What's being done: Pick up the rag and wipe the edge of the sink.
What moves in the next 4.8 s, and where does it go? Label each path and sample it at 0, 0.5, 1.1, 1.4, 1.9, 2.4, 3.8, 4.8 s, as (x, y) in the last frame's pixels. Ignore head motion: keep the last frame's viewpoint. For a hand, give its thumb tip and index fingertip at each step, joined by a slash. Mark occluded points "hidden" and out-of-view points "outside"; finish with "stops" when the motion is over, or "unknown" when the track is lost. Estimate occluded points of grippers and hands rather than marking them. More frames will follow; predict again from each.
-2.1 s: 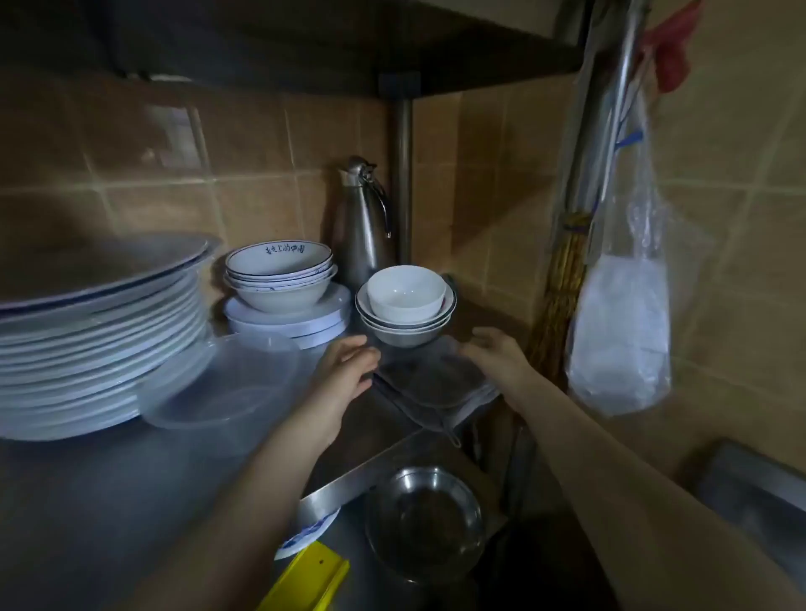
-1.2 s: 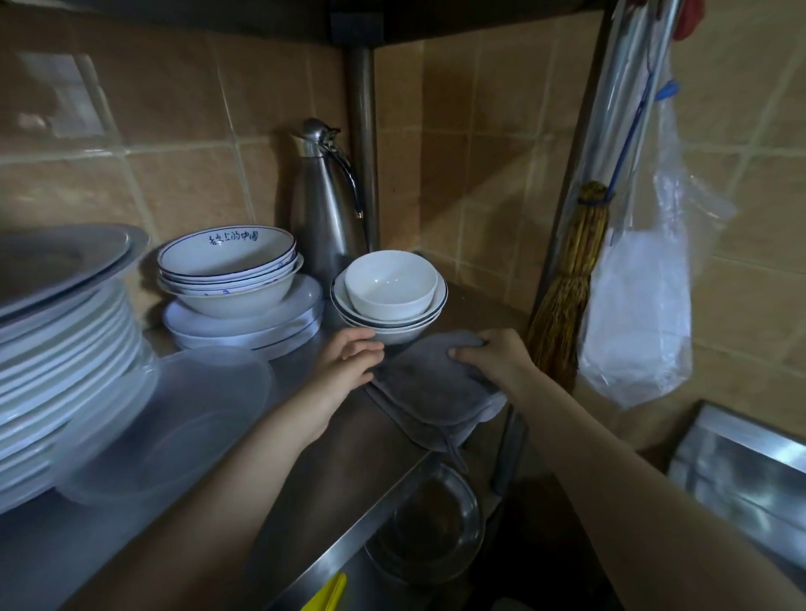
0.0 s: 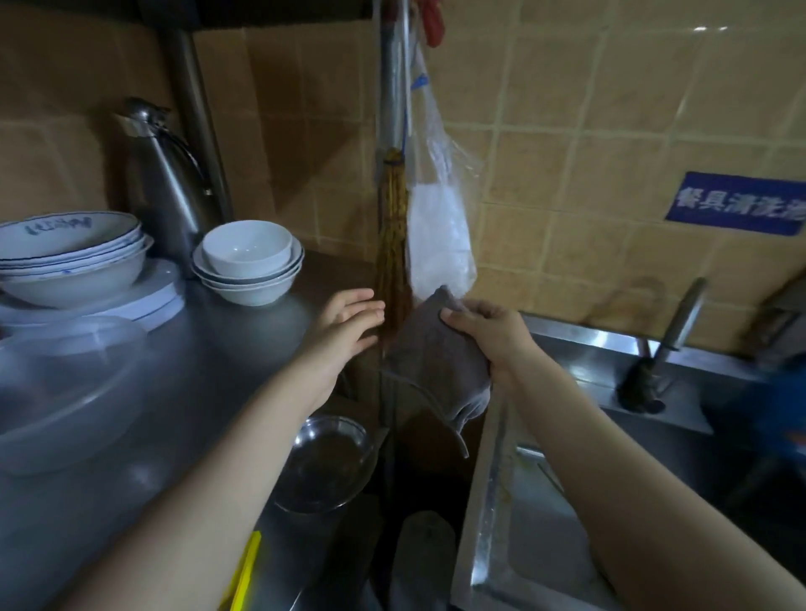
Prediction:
gray rag: (438, 359) (586, 484) (550, 562) (491, 551) (533, 605) (512, 602) (491, 588) (489, 543)
left hand: (378, 311)/(376, 292) (504, 430)/(504, 408) (483, 503)/(482, 478) (454, 501)/(452, 476) (487, 550)/(484, 529) (474, 558)/(471, 536) (468, 539)/(464, 515) (466, 538)/(467, 518)
right hand: (437, 313)/(443, 312) (570, 428)/(570, 427) (543, 508)/(552, 508) (511, 506)/(515, 506) (576, 572)/(581, 570) (512, 569)/(518, 560) (491, 581)/(501, 558) (480, 526)/(494, 512)

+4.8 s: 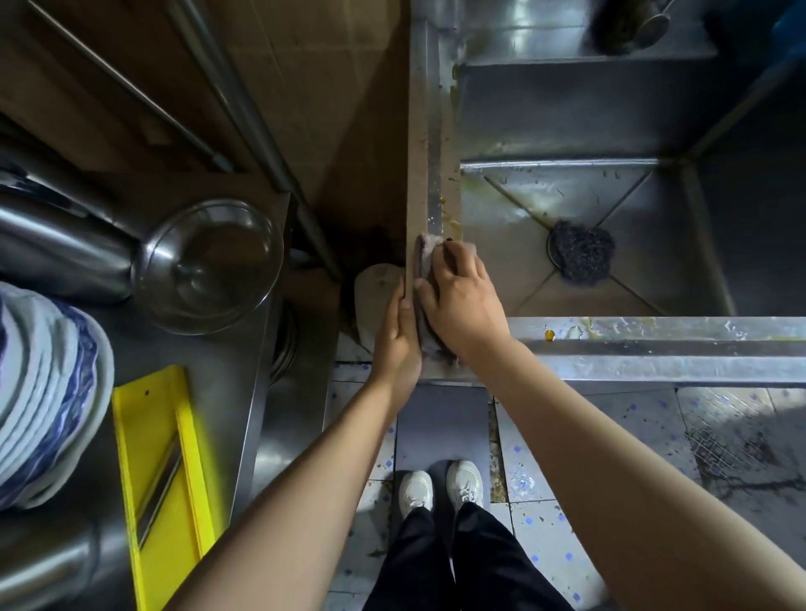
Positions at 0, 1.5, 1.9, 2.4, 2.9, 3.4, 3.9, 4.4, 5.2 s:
gray rag: (437, 294) (429, 290) (444, 292) (438, 271) (438, 206) (438, 248) (426, 189) (432, 232) (438, 232)
left hand: (407, 298)/(405, 273) (404, 294)/(407, 270) (407, 291)/(407, 271) (404, 233)/(402, 225) (403, 221)/(402, 213) (402, 223)/(405, 216) (408, 216)/(412, 209) (405, 223)/(414, 216) (403, 223)/(410, 218)
right hand: (422, 279)/(437, 254) (416, 271)/(422, 234) (437, 273)/(454, 237) (421, 254)/(431, 214) (424, 187)/(429, 154) (426, 236)/(433, 201) (414, 172)/(414, 142) (420, 222)/(418, 194) (423, 216)/(436, 183)

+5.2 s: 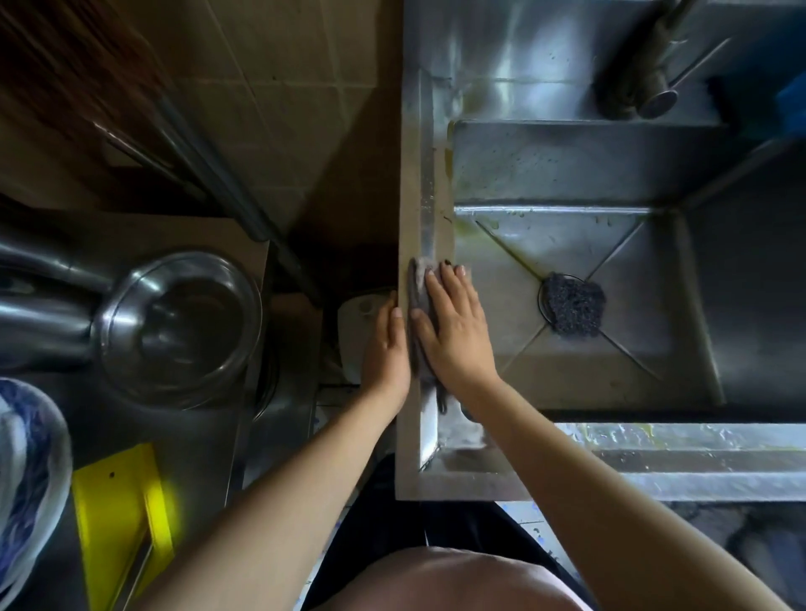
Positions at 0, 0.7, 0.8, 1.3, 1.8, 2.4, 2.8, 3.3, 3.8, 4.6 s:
gray rag: (431, 322) (429, 287) (431, 303) (441, 313) (421, 228) (426, 193) (426, 208) (418, 203) (430, 195) (424, 178)
left hand: (394, 310)/(400, 297) (395, 308)/(396, 292) (396, 307)/(398, 293) (383, 276)/(385, 272) (393, 212)/(401, 209) (395, 209)/(396, 204) (393, 209)/(393, 207) (400, 202)/(411, 195) (394, 210)/(399, 208) (395, 210)/(394, 204)
right hand: (415, 306)/(430, 266) (411, 271)/(432, 234) (414, 287)/(434, 252) (443, 288)/(447, 263) (413, 205)/(412, 176) (415, 169)/(419, 142) (419, 187)/(421, 160) (408, 185)/(406, 161) (426, 172)/(432, 148) (413, 156)/(422, 130)

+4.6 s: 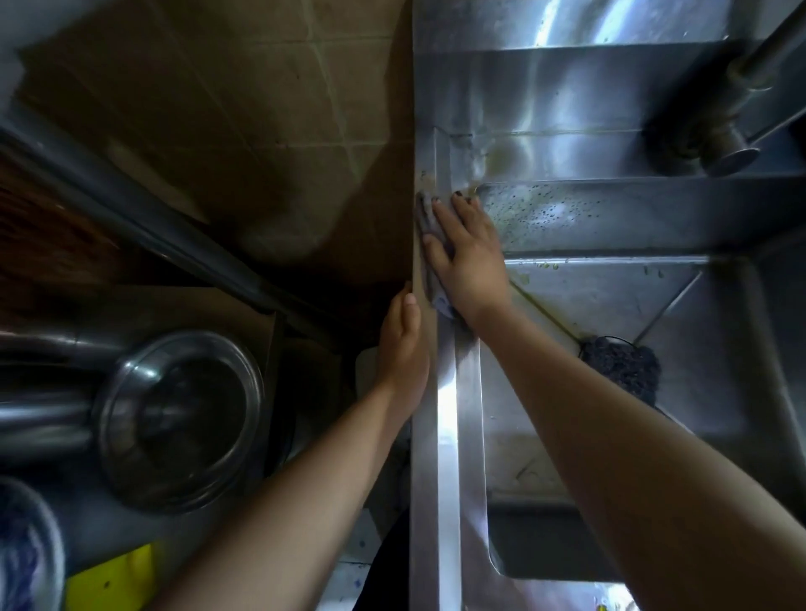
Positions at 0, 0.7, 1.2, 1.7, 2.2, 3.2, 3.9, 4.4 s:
gray rag: (442, 256) (434, 276) (450, 290) (471, 258) (441, 211) (434, 200) (448, 219) (446, 175)
left hand: (408, 296)/(408, 282) (410, 291)/(417, 280) (404, 295)/(403, 283) (405, 241)/(396, 233) (415, 205)/(419, 200) (414, 204)/(420, 203) (412, 204)/(410, 201) (411, 206)/(408, 202)
right hand: (429, 234)/(438, 201) (422, 265)/(422, 230) (449, 266)/(461, 235) (479, 241)/(493, 203) (432, 196)/(437, 160) (421, 191)/(424, 163) (440, 204)/(449, 173) (439, 165)/(448, 135)

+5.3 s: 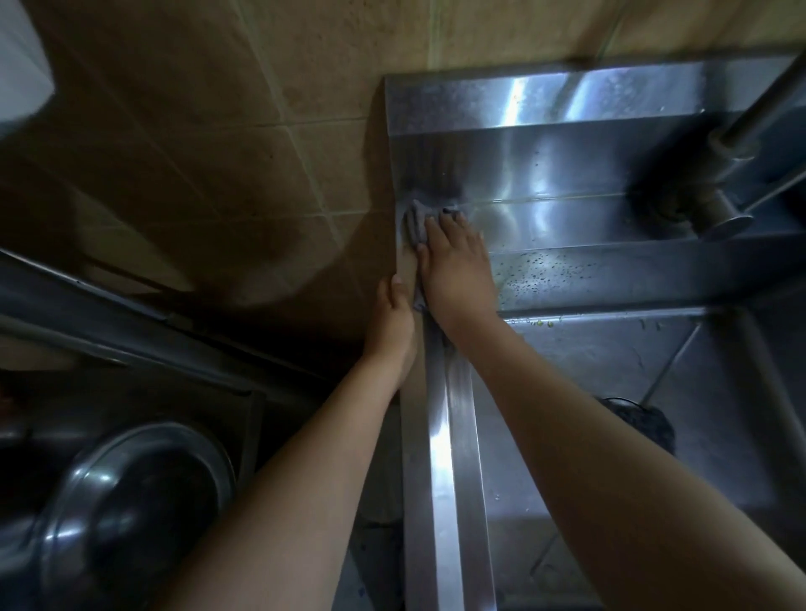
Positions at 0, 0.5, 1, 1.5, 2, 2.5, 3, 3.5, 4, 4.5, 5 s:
gray rag: (431, 252) (440, 334) (498, 239) (478, 230) (518, 233) (481, 228) (504, 224) (538, 228) (495, 227) (555, 226) (609, 223)
left hand: (392, 280)/(389, 271) (392, 273)/(387, 283) (431, 220)/(391, 196) (430, 220)/(395, 194) (433, 223)/(401, 199) (428, 222)/(402, 200) (426, 223)/(401, 201) (423, 223)/(400, 201) (422, 222)/(400, 200) (467, 248)/(448, 212) (536, 237)/(520, 205)
right hand: (424, 241)/(432, 211) (442, 322)/(453, 287) (498, 246)/(510, 205) (466, 227)/(478, 211) (511, 220)/(522, 208) (473, 227)/(484, 212) (494, 217)/(499, 216) (527, 218)/(535, 213) (484, 221)/(493, 217) (546, 232)/(549, 217) (602, 223)/(609, 210)

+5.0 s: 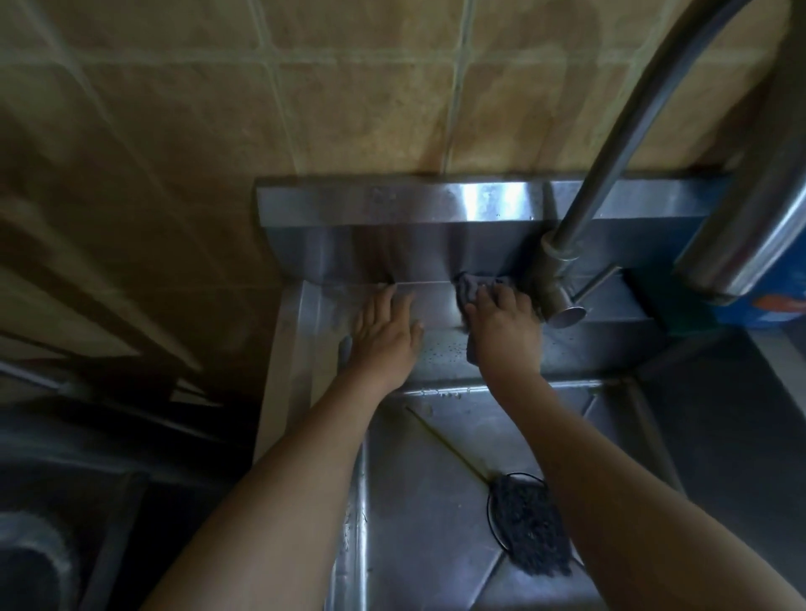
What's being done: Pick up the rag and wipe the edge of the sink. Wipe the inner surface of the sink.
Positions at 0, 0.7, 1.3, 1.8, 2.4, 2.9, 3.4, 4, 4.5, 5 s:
gray rag: (482, 305) (483, 306) (472, 327) (526, 438) outside hidden hidden outside outside outside
left hand: (416, 317)/(406, 286) (417, 313)/(408, 286) (421, 321)/(407, 298) (444, 402)/(429, 365) outside unknown
right hand: (474, 306)/(484, 293) (477, 307)/(486, 290) (478, 308)/(473, 303) (539, 376)/(530, 382) outside unknown

